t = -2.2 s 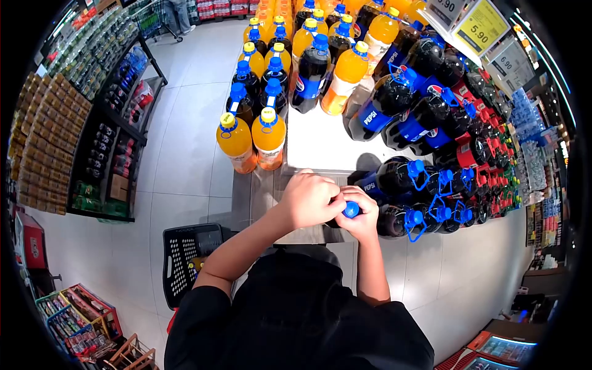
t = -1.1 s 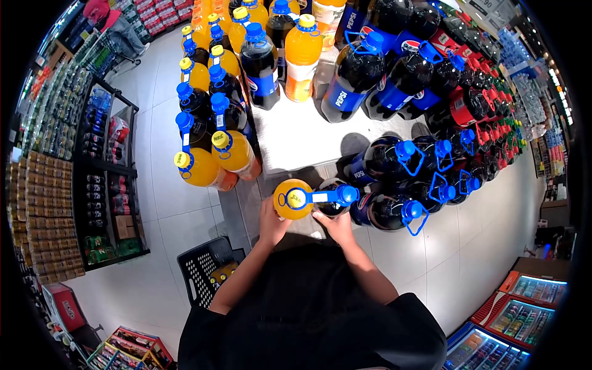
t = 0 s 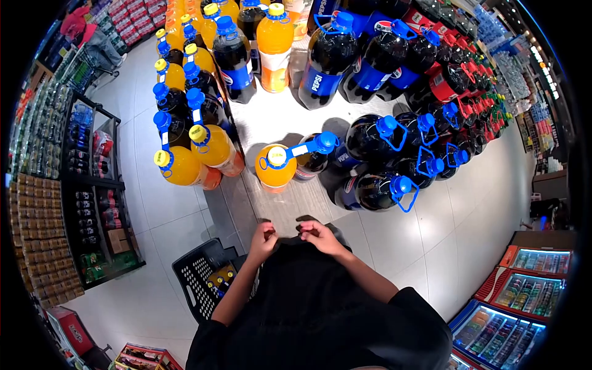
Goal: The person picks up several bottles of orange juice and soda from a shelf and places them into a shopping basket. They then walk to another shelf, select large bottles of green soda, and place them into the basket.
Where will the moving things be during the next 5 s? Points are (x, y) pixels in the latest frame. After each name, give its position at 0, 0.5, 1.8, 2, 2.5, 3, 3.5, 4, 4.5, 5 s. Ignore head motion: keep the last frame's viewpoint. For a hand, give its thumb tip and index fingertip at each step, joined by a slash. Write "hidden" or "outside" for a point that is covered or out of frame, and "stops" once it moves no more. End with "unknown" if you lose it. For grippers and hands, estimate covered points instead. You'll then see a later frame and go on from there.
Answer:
left hand: (276, 235)/(271, 227) (296, 255)/(293, 251) (324, 307)/(321, 306) (317, 334)/(318, 332) (337, 358)/(339, 357) outside/(314, 369) outside outside (170, 346)/(172, 345) (150, 319)/(151, 320)
right hand: (304, 237)/(301, 226) (349, 243)/(351, 243) (369, 247)/(368, 247) (350, 262)/(349, 261) (303, 314)/(303, 310) (254, 349)/(255, 345) (225, 355)/(226, 351) (201, 355)/(202, 351) (179, 326)/(181, 324) (222, 317)/(225, 317)

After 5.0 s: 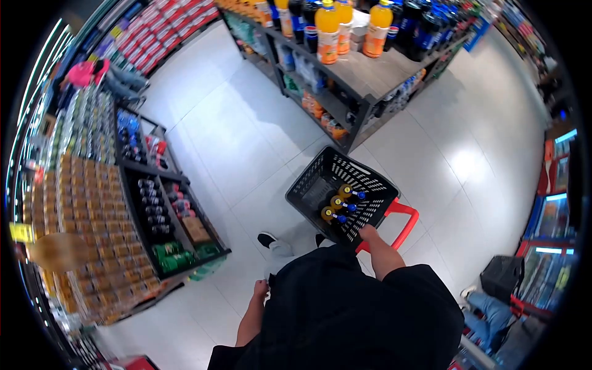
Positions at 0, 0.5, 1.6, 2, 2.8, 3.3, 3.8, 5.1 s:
orange soda and Pepsi twin pack: (333, 216) (333, 216) (333, 216) (331, 216) (331, 206) (309, 196) (292, 205) (385, 327)
left hand: (266, 279)/(268, 283) (251, 192)/(249, 195) (320, 213)/(319, 212) (331, 215)/(336, 210) (323, 214)/(325, 211) (298, 209)/(299, 205) (283, 229)/(285, 222) (377, 342)/(376, 335)
right hand: (360, 229)/(362, 230) (316, 238)/(320, 238) (334, 224)/(337, 223) (338, 215)/(342, 208) (325, 217)/(328, 213) (298, 212)/(304, 205) (282, 232)/(290, 223) (372, 340)/(378, 336)

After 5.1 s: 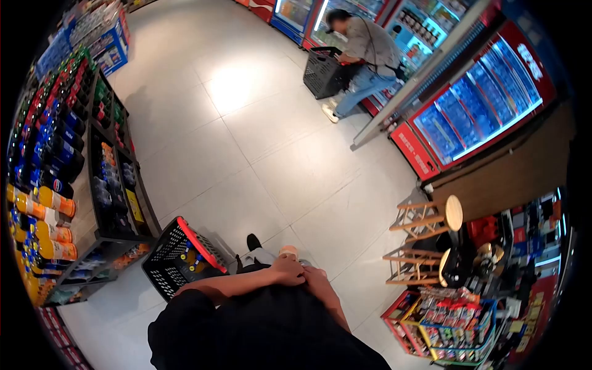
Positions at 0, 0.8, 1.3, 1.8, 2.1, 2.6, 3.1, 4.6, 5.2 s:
orange soda and Pepsi twin pack: (296, 260) (237, 154) (232, 119) (176, 115) (147, 134) (113, 136) (67, 116) (53, 181) (58, 180)
left hand: (301, 280)/(297, 277) (255, 163)/(250, 168) (246, 124)/(242, 131) (190, 117)/(188, 123) (161, 124)/(162, 132) (120, 132)/(123, 138) (70, 123)/(70, 125) (68, 191)/(62, 204) (72, 194)/(65, 204)
right hand: (301, 281)/(299, 274) (255, 172)/(249, 170) (249, 130)/(241, 131) (196, 121)/(193, 122) (166, 127)/(163, 130) (130, 134)/(124, 139) (81, 120)/(73, 126) (60, 174)/(50, 160) (70, 174)/(61, 159)

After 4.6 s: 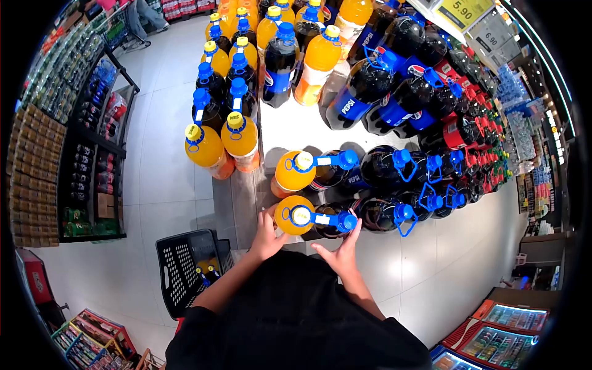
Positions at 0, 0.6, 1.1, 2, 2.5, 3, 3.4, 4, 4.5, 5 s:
left hand: (291, 232)/(277, 206) (290, 228)/(279, 208) (298, 229)/(283, 215) (293, 321)/(286, 321) (279, 363)/(281, 362) (280, 369)/(282, 366) outside (171, 361)/(173, 361) (129, 325)/(131, 326) (112, 288)/(114, 287)
right hand: (314, 247)/(357, 215) (316, 247)/(351, 229) (328, 263)/(330, 245) (363, 274)/(362, 275) (313, 301)/(313, 299) (251, 339)/(251, 335) (210, 344)/(212, 339) (162, 332)/(165, 332) (172, 321)/(176, 321) (165, 307)/(170, 311)

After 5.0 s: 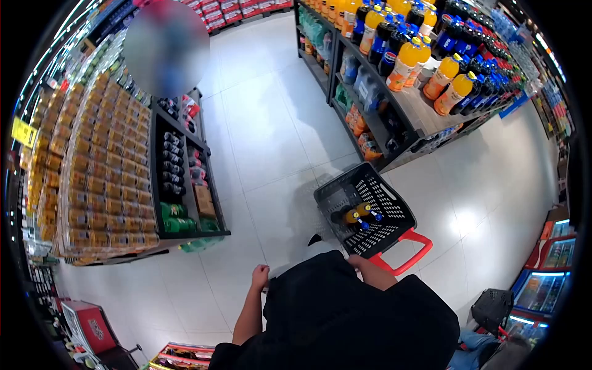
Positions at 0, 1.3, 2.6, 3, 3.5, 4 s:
orange soda and Pepsi twin pack: (357, 219) (357, 219) (356, 220) (357, 210) (364, 184) (335, 155)
left hand: (267, 268)/(267, 267) (311, 148)/(308, 148) (353, 219)/(357, 217) (352, 212)/(354, 212) (356, 178)/(360, 179) (327, 152)/(329, 150)
right hand: (342, 261)/(346, 265) (310, 247)/(310, 249) (362, 222)/(362, 222) (353, 216)/(356, 214) (353, 188)/(360, 186) (321, 165)/(329, 163)

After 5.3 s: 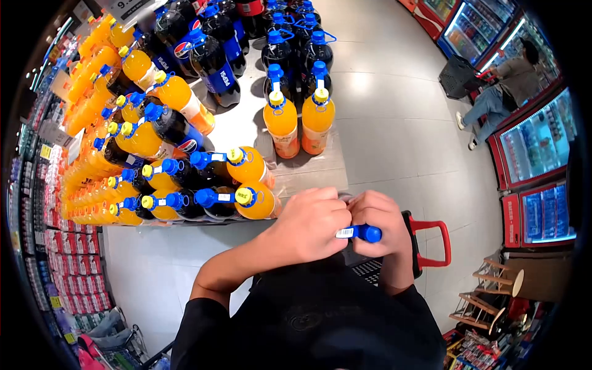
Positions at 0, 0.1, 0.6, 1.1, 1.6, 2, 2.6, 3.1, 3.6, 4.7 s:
orange soda and Pepsi twin pack: (339, 228) (338, 196) (316, 144) (308, 143) (304, 163) (303, 162) (301, 157) stops
left hand: (340, 236)/(338, 226) (336, 211)/(333, 202) (320, 159)/(316, 156) (325, 225)/(324, 218) (312, 201)/(309, 189) (301, 198)/(296, 189) (307, 194)/(298, 183) (285, 245)/(287, 239) (222, 280)/(220, 279) (340, 300)/(338, 297)
right hand: (356, 231)/(359, 223) (352, 207)/(355, 197) (332, 160)/(332, 150) (323, 156)/(319, 138) (317, 170)/(332, 130) (315, 187)/(329, 152) (315, 176)/(325, 149) (316, 217)/(323, 204) (307, 296)/(310, 297) outside

